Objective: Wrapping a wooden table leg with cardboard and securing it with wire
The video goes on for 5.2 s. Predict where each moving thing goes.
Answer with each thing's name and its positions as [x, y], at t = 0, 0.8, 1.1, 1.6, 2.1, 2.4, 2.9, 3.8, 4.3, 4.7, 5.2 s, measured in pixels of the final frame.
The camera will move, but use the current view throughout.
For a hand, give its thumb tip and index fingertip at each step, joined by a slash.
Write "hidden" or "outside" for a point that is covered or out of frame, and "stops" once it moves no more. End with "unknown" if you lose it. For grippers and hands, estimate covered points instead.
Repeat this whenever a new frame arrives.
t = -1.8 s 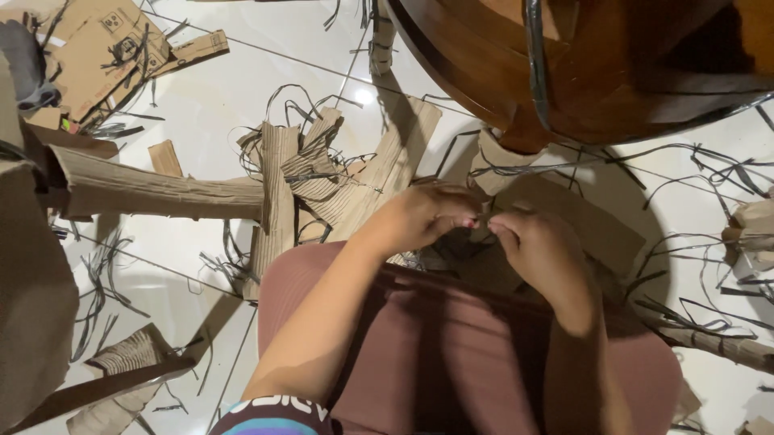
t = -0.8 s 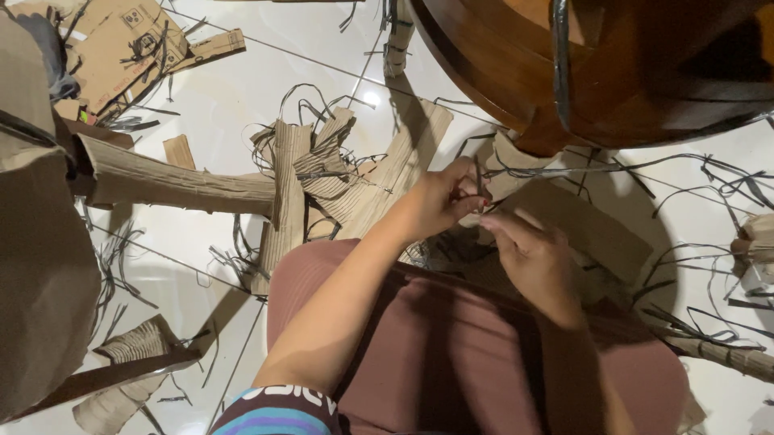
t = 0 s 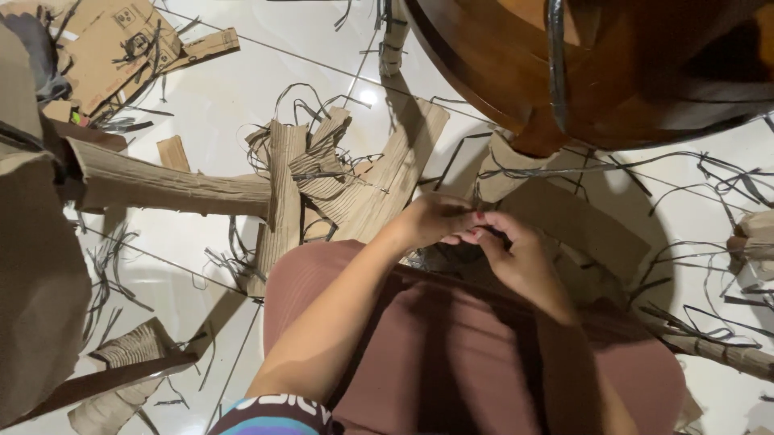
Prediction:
black plastic twine: [476, 215] [487, 201] [509, 195] [519, 216] [501, 209] [497, 204] [493, 205] [495, 205] [491, 204] [492, 199] [492, 196]
left hand: [482, 216]/[480, 216] [437, 182]/[442, 184] [485, 212]/[486, 205] [499, 209]/[515, 207] [502, 209]/[507, 206] [491, 197]/[499, 193] [479, 215]/[476, 193] [495, 212]/[496, 206] [483, 209]/[480, 203] [469, 198]/[467, 191] [454, 224]/[448, 214]
right hand: [475, 233]/[474, 219] [526, 189]/[532, 190] [539, 191]/[542, 192] [529, 219]/[532, 222] [506, 211]/[507, 201] [510, 206]/[506, 202] [504, 211]/[501, 203] [496, 215]/[495, 210] [503, 217]/[503, 208] [519, 206]/[515, 204] [550, 212]/[550, 204]

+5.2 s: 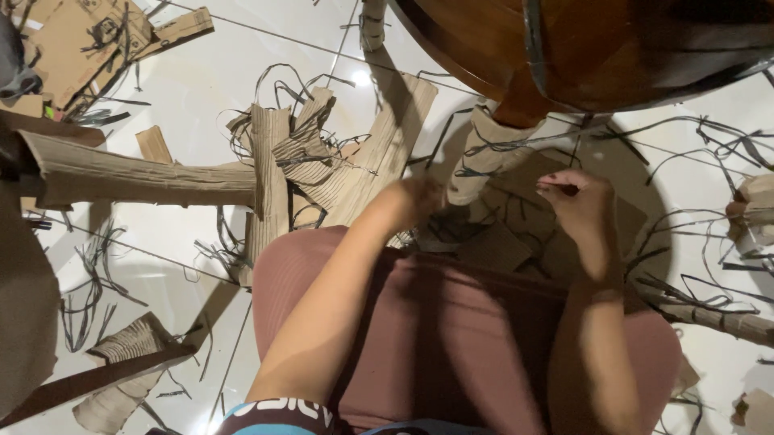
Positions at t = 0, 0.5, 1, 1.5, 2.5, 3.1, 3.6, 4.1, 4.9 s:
black plastic twine: [481, 173] [478, 177] [478, 177] [486, 180] [491, 175] [514, 188] [487, 210] [491, 178] [485, 174]
left hand: [443, 205]/[437, 194] [457, 298]/[455, 292] [462, 287]/[461, 282] [462, 289]/[457, 274] [514, 253]/[514, 249] [472, 187]/[479, 202] [487, 223]/[491, 228] [410, 173]/[414, 168] [432, 157]/[439, 155]
right hand: [541, 187]/[541, 178] [488, 226]/[495, 224] [497, 217]/[485, 213] [551, 207]/[549, 183] [583, 194]/[583, 217] [582, 208]/[580, 201] [489, 234]/[486, 229] [584, 190]/[585, 194] [490, 179]/[496, 187]

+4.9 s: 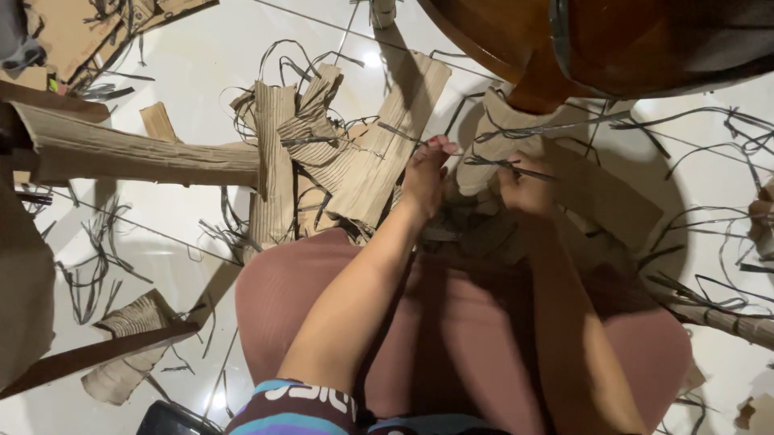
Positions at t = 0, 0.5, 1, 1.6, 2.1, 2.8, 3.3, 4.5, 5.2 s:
black plastic twine: hidden [451, 196] [485, 191] [478, 200] [479, 182] [467, 182] [469, 204] [467, 184] [485, 185]
left hand: [440, 140]/[448, 139] [437, 207]/[440, 215] [478, 207]/[484, 202] [481, 194]/[496, 190] [475, 173]/[474, 173] [463, 161]/[457, 161] [466, 195]/[469, 200] [433, 151]/[439, 142] [469, 181]/[484, 190]
right hand: [500, 166]/[506, 174] [501, 178]/[498, 179] [496, 196]/[497, 202] [471, 207]/[463, 203] [480, 190]/[485, 197] [472, 189]/[473, 184] [470, 207]/[469, 202] [488, 191]/[488, 198] [500, 186]/[500, 195]

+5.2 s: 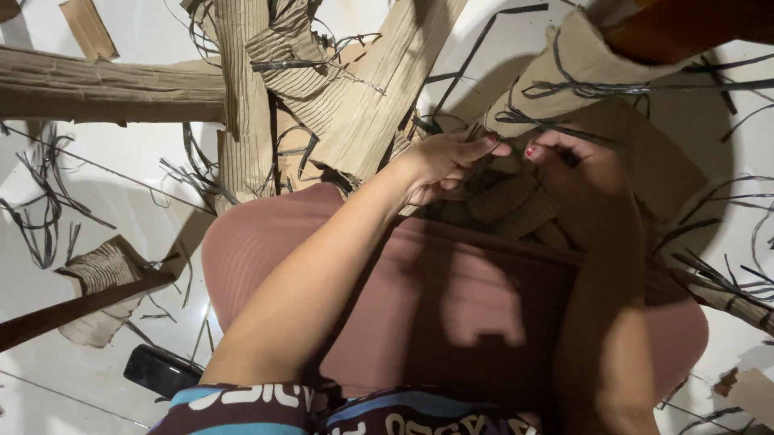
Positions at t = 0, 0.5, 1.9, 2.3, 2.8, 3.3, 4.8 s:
left hand: [491, 140]/[507, 151] [509, 150]/[511, 142] [507, 166]/[505, 146] [505, 165]/[505, 145] [505, 152]/[503, 148] [495, 155]/[497, 149] [486, 145]/[479, 134]
right hand: [531, 151]/[530, 164] [526, 177]/[526, 181] [500, 164]/[507, 154] [506, 157]/[513, 148] [510, 152]/[511, 141] [506, 150]/[515, 135] [547, 132]/[568, 120]

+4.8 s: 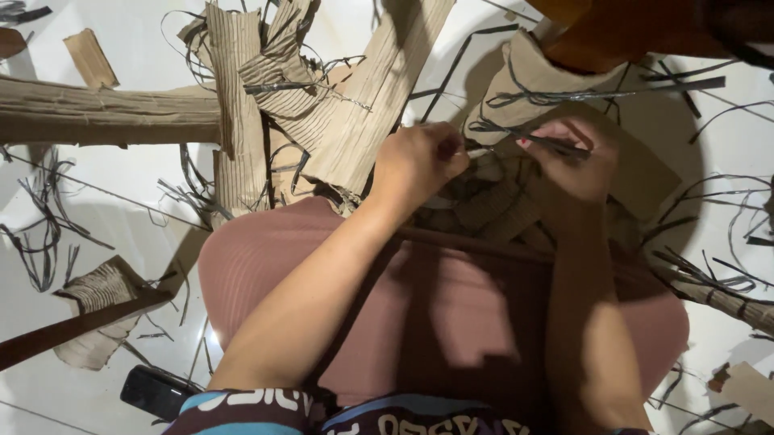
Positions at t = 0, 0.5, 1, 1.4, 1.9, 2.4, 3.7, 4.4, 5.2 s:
round wooden table: [647, 27] [647, 27] [647, 27] [647, 27] [647, 27] [647, 27] [647, 27] outside hidden
left hand: [464, 154]/[457, 145] [464, 152]/[453, 143] [461, 149]/[460, 137] [460, 147]/[464, 136] [458, 150]/[464, 139] [459, 149]/[464, 139] [474, 173]/[475, 146] [458, 215]/[459, 187] [454, 204]/[452, 191]
right hand: [522, 141]/[540, 129] [557, 120]/[570, 116] [573, 112]/[588, 104] [493, 149]/[509, 135] [470, 176]/[481, 171] [458, 154]/[487, 152] [445, 141]/[477, 132] [507, 140]/[518, 139] [439, 174]/[451, 150]

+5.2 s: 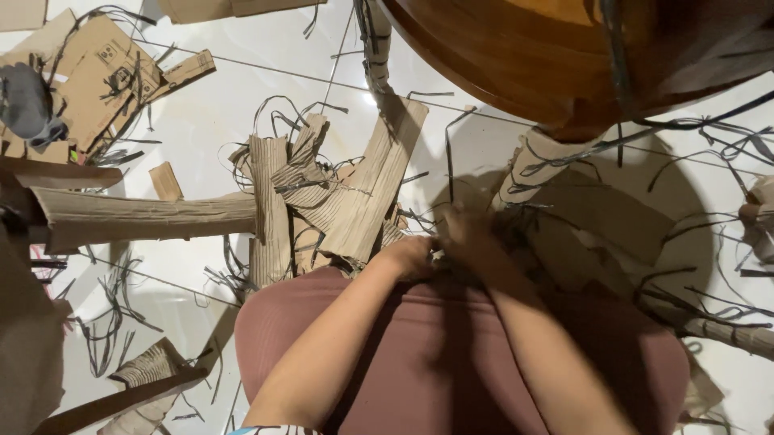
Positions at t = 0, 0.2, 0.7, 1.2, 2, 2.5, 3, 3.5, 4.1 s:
bent black twine strip: [449, 163] [450, 173] [421, 200] [426, 209] [427, 217] [485, 229] [469, 228] [448, 217] [490, 203]
left hand: [443, 262]/[442, 252] [444, 262]/[441, 255] [424, 212]/[413, 210] [439, 215]/[437, 223] [448, 194]/[449, 195] [456, 231]/[457, 222] [462, 259]/[461, 251] [462, 241]/[460, 232] [439, 225]/[437, 218]
right hand: [432, 240]/[440, 219] [430, 245]/[441, 212] [428, 224]/[430, 217] [440, 233]/[437, 227] [423, 248]/[414, 244] [532, 218]/[542, 196] [462, 222]/[478, 206] [449, 213]/[466, 185] [557, 183]/[564, 181]

